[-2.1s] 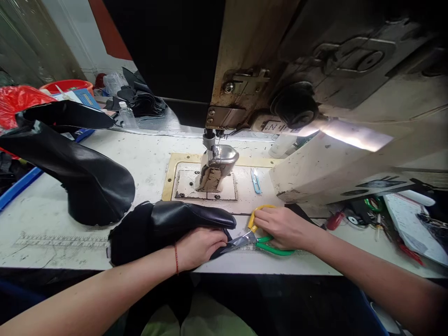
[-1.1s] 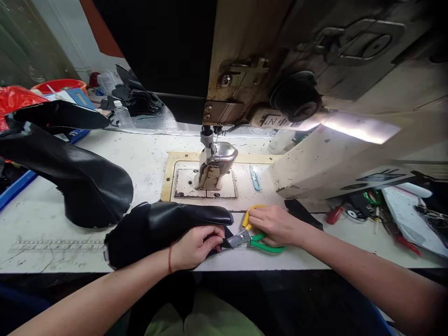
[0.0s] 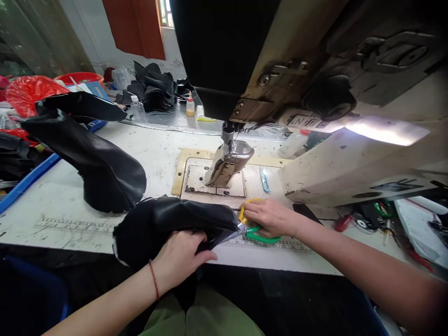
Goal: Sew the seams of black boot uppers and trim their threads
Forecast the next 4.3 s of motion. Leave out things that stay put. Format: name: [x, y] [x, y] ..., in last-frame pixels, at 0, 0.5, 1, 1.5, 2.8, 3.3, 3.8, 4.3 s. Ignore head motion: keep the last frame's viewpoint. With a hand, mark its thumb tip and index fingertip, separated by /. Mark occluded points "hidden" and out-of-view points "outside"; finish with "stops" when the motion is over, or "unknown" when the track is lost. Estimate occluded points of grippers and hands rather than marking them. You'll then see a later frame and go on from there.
scissors with yellow and green handles: [245, 228] [244, 227] [245, 227] [235, 233] [254, 225] [230, 261] [209, 291] [203, 277]
black leather boot upper: [168, 224] [168, 225] [168, 225] [163, 225] [103, 218] [166, 219] [175, 219] [173, 212]
left hand: [210, 251]/[204, 245] [205, 241]/[208, 244] [203, 241]/[206, 244] [202, 239]/[205, 243] [69, 273]/[44, 247] [187, 252]/[198, 231] [186, 245]/[191, 240] [182, 248]/[188, 246]
right hand: [250, 223]/[251, 221] [255, 222]/[252, 221] [253, 224]/[251, 223] [246, 227]/[240, 224] [250, 229]/[269, 238] unknown

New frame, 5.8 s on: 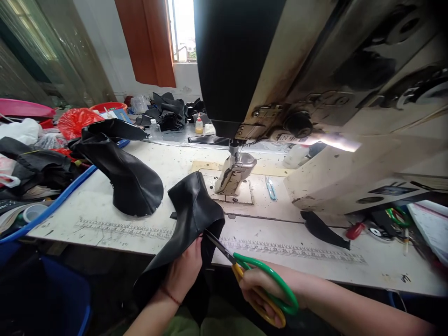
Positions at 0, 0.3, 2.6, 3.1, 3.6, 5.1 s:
scissors with yellow and green handles: [238, 262] [234, 256] hidden hidden [214, 279] [272, 255]
black leather boot upper: [126, 175] [126, 175] [126, 183] [136, 212] [191, 277] [206, 269]
left hand: [199, 239]/[202, 234] [198, 242]/[200, 238] [103, 173]/[99, 174] [152, 197]/[149, 197] [209, 236]/[204, 237] [233, 237]/[235, 244]
right hand: [244, 287]/[252, 305] [237, 278]/[244, 295] unknown

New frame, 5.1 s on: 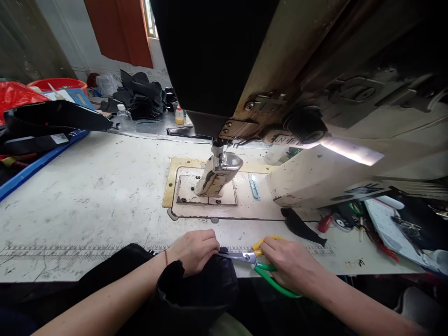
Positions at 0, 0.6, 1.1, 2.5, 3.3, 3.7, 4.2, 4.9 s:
scissors with yellow and green handles: [255, 259] [245, 255] [221, 256] [207, 245] [205, 260] [139, 305] [241, 284] [267, 238]
black leather boot upper: [186, 289] [183, 289] [178, 295] [146, 293] [140, 307] [126, 192] [180, 226] [175, 228]
thin black trimmed strip: hidden [220, 241] [202, 224] [173, 198] hidden hidden hidden hidden
left hand: [216, 248]/[218, 254] [214, 237]/[215, 244] [207, 219]/[201, 223] [170, 194]/[171, 194] outside/[137, 296] [124, 243]/[119, 254] [216, 259]/[221, 257] [226, 252]/[228, 251]
right hand: [264, 259]/[265, 258] [250, 260]/[252, 255] [240, 263]/[230, 254] [222, 236]/[216, 241] [159, 314]/[179, 299] [162, 260]/[161, 274] [240, 254]/[239, 266] [276, 239]/[272, 233]

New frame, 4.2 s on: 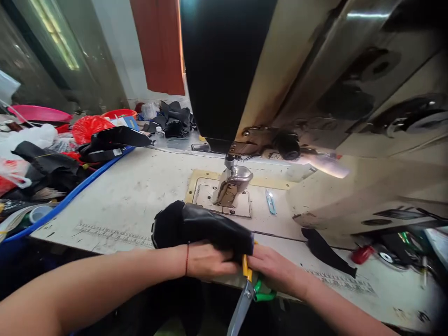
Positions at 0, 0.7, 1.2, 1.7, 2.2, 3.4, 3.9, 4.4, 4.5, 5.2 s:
scissors with yellow and green handles: [249, 289] [282, 253] [276, 255] [266, 255] [247, 259] [235, 283] [232, 263] [212, 316] [204, 309] [196, 291]
black leather boot upper: [196, 227] [191, 228] [191, 226] [191, 224] [190, 222] [193, 232] [138, 195] [164, 221] [168, 223] [168, 217]
left hand: [226, 262]/[232, 262] [237, 258]/[239, 259] [238, 253]/[239, 259] [242, 250]/[241, 259] [238, 251]/[238, 257] [175, 267]/[172, 244] [139, 226]/[149, 210] [168, 251]/[190, 235] [169, 250]/[191, 237] [172, 246]/[181, 248]
right hand: [249, 260]/[248, 273] [291, 255]/[288, 249] [283, 248]/[285, 249] [275, 251]/[275, 248] [255, 252]/[256, 251] [246, 291]/[249, 293] [229, 270]/[243, 280] [217, 310]/outside [213, 300]/outside [199, 288]/outside

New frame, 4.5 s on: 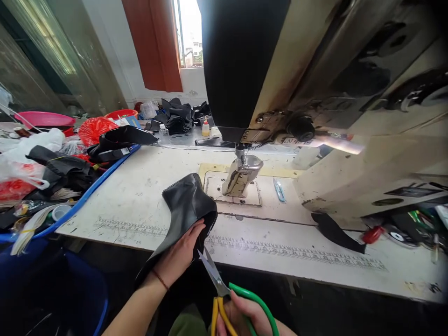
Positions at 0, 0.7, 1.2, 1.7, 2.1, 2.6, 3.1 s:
scissors with yellow and green handles: [224, 292] [215, 277] [213, 273] [209, 265] [204, 259] [211, 262] [228, 263]
left hand: [186, 241]/[206, 228] [189, 237]/[197, 239] [192, 240]/[199, 240] [191, 243]/[197, 243] [190, 244]/[195, 247] [186, 237]/[189, 236] [197, 228]/[198, 226]
right hand: [232, 284]/outside [217, 274]/[215, 317] [216, 270]/[210, 316] [215, 262]/[208, 300] [206, 256]/[200, 283] [211, 252]/[210, 292] [223, 261]/[234, 304]

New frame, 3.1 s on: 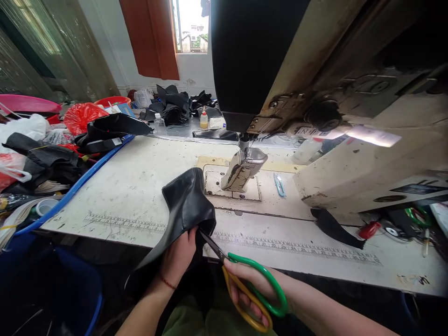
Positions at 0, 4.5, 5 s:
black leather boot upper: [120, 125] [189, 238] [200, 225]
left hand: [195, 224]/[195, 222] [178, 242]/[173, 242] [212, 225]/[209, 224]

